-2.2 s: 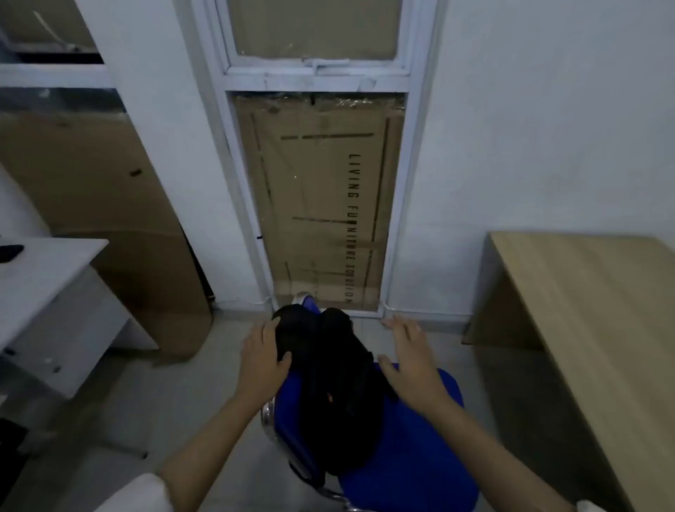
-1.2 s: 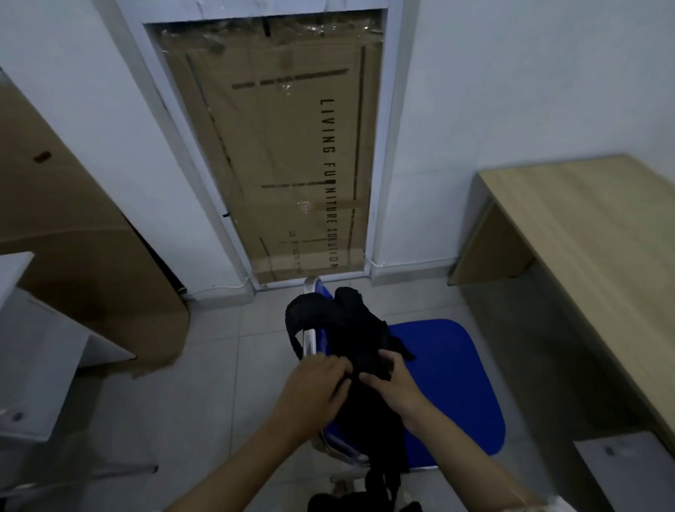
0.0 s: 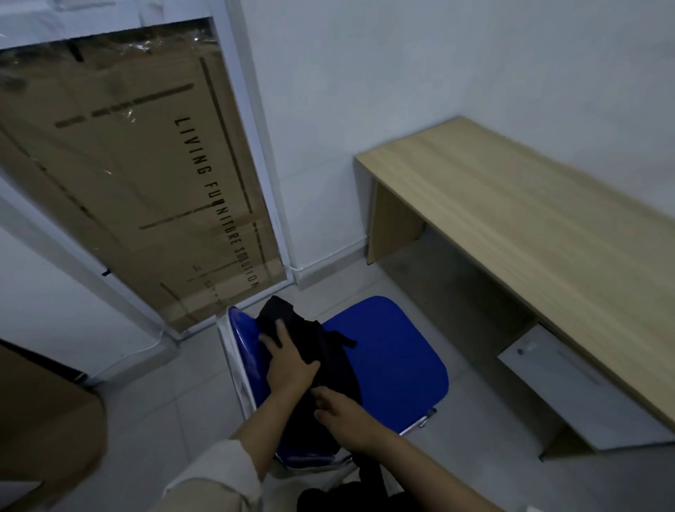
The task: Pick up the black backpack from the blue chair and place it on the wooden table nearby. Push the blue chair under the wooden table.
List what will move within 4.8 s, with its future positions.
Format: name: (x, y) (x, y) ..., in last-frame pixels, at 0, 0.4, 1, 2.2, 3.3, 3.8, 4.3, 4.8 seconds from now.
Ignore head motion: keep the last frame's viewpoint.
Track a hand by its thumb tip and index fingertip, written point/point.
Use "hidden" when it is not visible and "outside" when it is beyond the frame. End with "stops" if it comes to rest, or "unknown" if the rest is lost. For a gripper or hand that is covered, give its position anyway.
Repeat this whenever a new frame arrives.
black backpack: (316, 378) (321, 373) (414, 299) outside (539, 166) (510, 160) (494, 168) (460, 137)
left hand: (318, 362)/(280, 320) (299, 340)/(304, 350) (445, 227)/(447, 226) (631, 253)/(652, 261) (516, 118)/(512, 121) (523, 122)/(509, 111) (519, 203)/(534, 175) (461, 168)/(482, 146)
right hand: (315, 407)/(310, 386) (361, 385)/(356, 374) (457, 285)/(512, 251) outside (607, 131)/(605, 148) (543, 157)/(548, 164) (527, 174)/(540, 179) (482, 152)/(490, 154)

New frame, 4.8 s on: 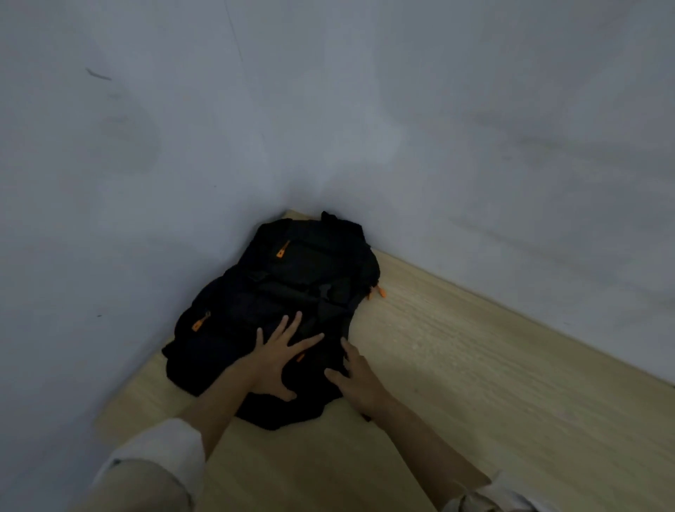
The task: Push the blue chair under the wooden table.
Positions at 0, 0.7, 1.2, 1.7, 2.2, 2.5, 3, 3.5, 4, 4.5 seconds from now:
black backpack: (280, 317) (267, 304) stops
left hand: (299, 397)/(322, 331) (268, 391)/(288, 329) (343, 426)/(337, 376) outside/(446, 484) outside outside outside unknown
right hand: (324, 367)/(342, 337) (352, 368)/(371, 346) (403, 427)/(423, 394) outside outside outside outside unknown

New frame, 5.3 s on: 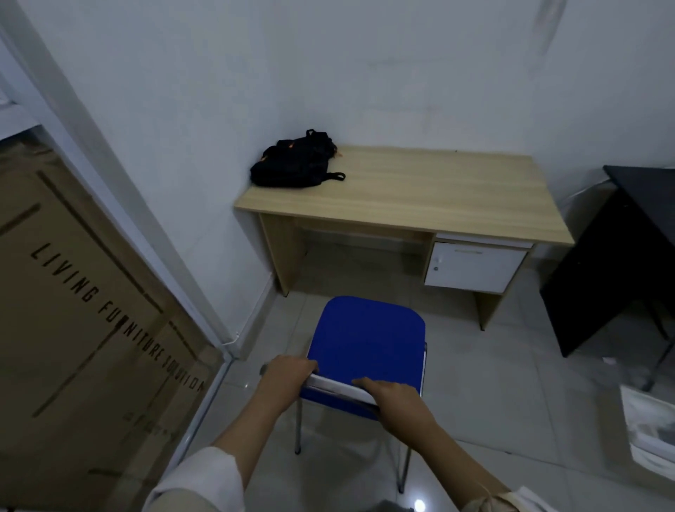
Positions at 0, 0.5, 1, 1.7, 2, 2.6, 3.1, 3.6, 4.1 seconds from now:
blue chair with metal frame: (361, 361) (357, 336) (358, 287) (359, 252) (359, 239) (359, 220) (355, 203) stops
left hand: (298, 378)/(314, 365) (303, 340)/(313, 331) (316, 276)/(326, 272) (326, 235)/(333, 232) (322, 238)/(333, 228) (344, 209)/(342, 208) (350, 190)/(347, 195) (346, 194)/(342, 196) (353, 198)/(343, 198)
right hand: (365, 399)/(352, 376) (363, 352)/(349, 333) (368, 283)/(362, 272) (368, 243)/(365, 234) (371, 232)/(371, 223) (368, 212)/(372, 206) (372, 191)/(380, 200) (380, 190)/(380, 195) (365, 192)/(373, 188)

